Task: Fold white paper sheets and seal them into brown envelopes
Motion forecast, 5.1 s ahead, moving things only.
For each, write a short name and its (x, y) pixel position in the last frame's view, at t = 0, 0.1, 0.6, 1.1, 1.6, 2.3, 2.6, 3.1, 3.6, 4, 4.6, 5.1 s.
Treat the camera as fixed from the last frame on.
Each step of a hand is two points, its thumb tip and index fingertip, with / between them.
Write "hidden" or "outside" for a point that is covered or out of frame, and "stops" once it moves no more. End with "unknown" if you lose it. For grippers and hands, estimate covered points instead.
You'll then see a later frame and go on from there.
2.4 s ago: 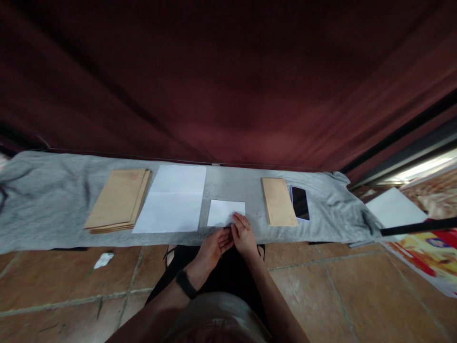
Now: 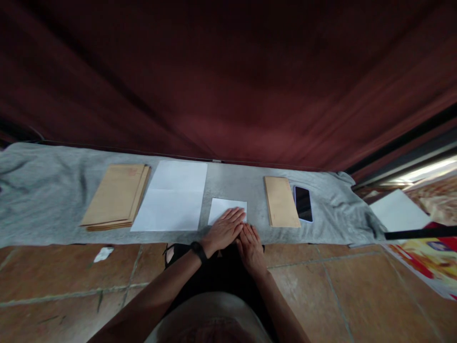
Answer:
left hand: (241, 226)/(247, 216) (243, 224)/(247, 214) (244, 218)/(247, 205) (232, 222)/(228, 206) (226, 238)/(230, 222) (227, 235)/(227, 218) (229, 231)/(226, 215) (229, 220)/(224, 205) (231, 218)/(227, 203) (242, 222)/(246, 211) (243, 224)/(247, 213) (231, 238)/(230, 219)
right hand: (238, 242)/(237, 228) (239, 243)/(238, 228) (239, 242)/(238, 227) (239, 241)/(238, 225) (235, 240)/(234, 224) (230, 230)/(229, 217) (232, 223)/(232, 210) (237, 217)/(239, 204) (241, 220)/(243, 207) (246, 227)/(242, 216) (247, 236)/(239, 227) (247, 237)/(241, 226)

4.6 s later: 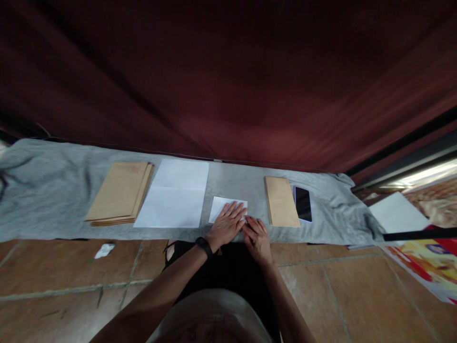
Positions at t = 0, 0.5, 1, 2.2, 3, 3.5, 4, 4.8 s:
left hand: (243, 222)/(248, 211) (232, 236)/(231, 217) (224, 235)/(218, 217) (231, 222)/(231, 207) (230, 218)/(226, 203) (231, 219)/(230, 204) (237, 238)/(238, 220) (234, 239)/(234, 220)
right hand: (247, 234)/(240, 225) (247, 235)/(241, 224) (245, 237)/(242, 224) (239, 219)/(240, 207) (237, 217)/(239, 205) (239, 216)/(241, 203) (242, 216)/(241, 204) (241, 231)/(240, 218)

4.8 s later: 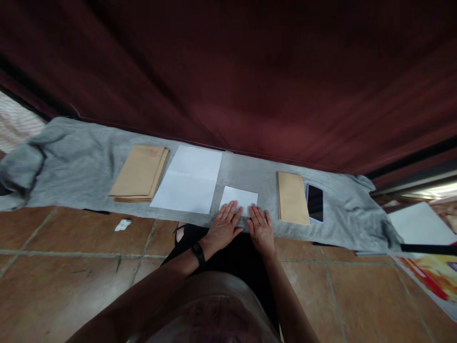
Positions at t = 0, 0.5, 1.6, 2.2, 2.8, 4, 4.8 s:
folded white paper: (239, 202) (238, 203) (251, 187) (242, 191) (248, 202) stops
left hand: (242, 229)/(242, 210) (242, 230)/(246, 214) (235, 215)/(232, 200) (238, 205)/(240, 207) (230, 214)/(239, 203) (244, 210)/(242, 195) (237, 209)/(238, 195)
right hand: (249, 222)/(249, 209) (254, 207)/(254, 197) (263, 200)/(266, 202) (259, 203)/(259, 204) (263, 205)/(262, 199) (249, 219)/(252, 205) (241, 206)/(242, 194)

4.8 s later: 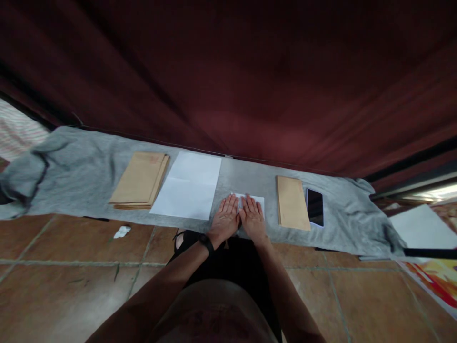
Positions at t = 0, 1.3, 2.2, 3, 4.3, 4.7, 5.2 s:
left hand: (237, 215)/(238, 200) (244, 234)/(245, 217) (247, 220)/(243, 204) (242, 214)/(239, 198) (240, 215)/(237, 200) (246, 226)/(247, 212) (241, 231)/(240, 213)
right hand: (241, 211)/(242, 199) (252, 219)/(255, 205) (256, 228)/(259, 213) (257, 227)/(260, 213) (254, 220)/(263, 206) stops

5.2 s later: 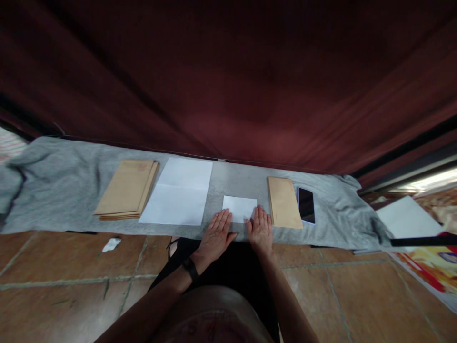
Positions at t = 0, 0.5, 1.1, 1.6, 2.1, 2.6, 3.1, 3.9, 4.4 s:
left hand: (235, 234)/(233, 216) (235, 236)/(238, 220) (234, 232)/(230, 213) (236, 217)/(231, 201) (234, 217)/(234, 202) (236, 218)/(235, 202) (232, 228)/(234, 214) (232, 236)/(233, 219) (226, 238)/(224, 222)
right hand: (248, 222)/(257, 208) (239, 227)/(240, 214) (246, 229)/(251, 214) (245, 229)/(251, 215) (237, 220)/(237, 208) (245, 218)/(249, 205) (248, 219)/(254, 206) (247, 227)/(249, 213) (247, 227)/(252, 212)

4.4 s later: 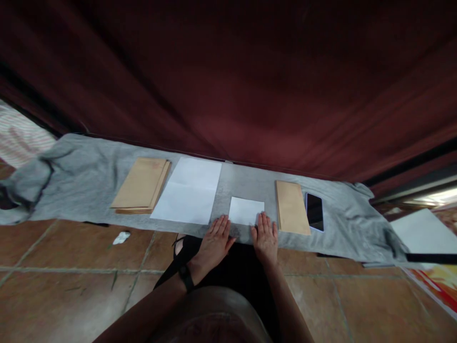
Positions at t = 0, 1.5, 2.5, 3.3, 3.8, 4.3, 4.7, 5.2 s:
brown envelope: (141, 183) (140, 188) (188, 201) (192, 201) (193, 203) (202, 210) (205, 206) (198, 206)
left hand: (233, 238)/(231, 222) (138, 197)/(131, 197) (201, 218)/(197, 194) (195, 220)/(205, 191) (196, 219)/(206, 191) (206, 227)/(215, 198) (207, 223)/(214, 194) (201, 222)/(209, 195)
right hand: (253, 229)/(259, 215) (252, 230)/(258, 217) (252, 231)/(259, 216) (242, 222)/(243, 209) (240, 221)/(241, 208) (241, 220)/(242, 209) (244, 220)/(244, 209) (237, 218)/(237, 206)

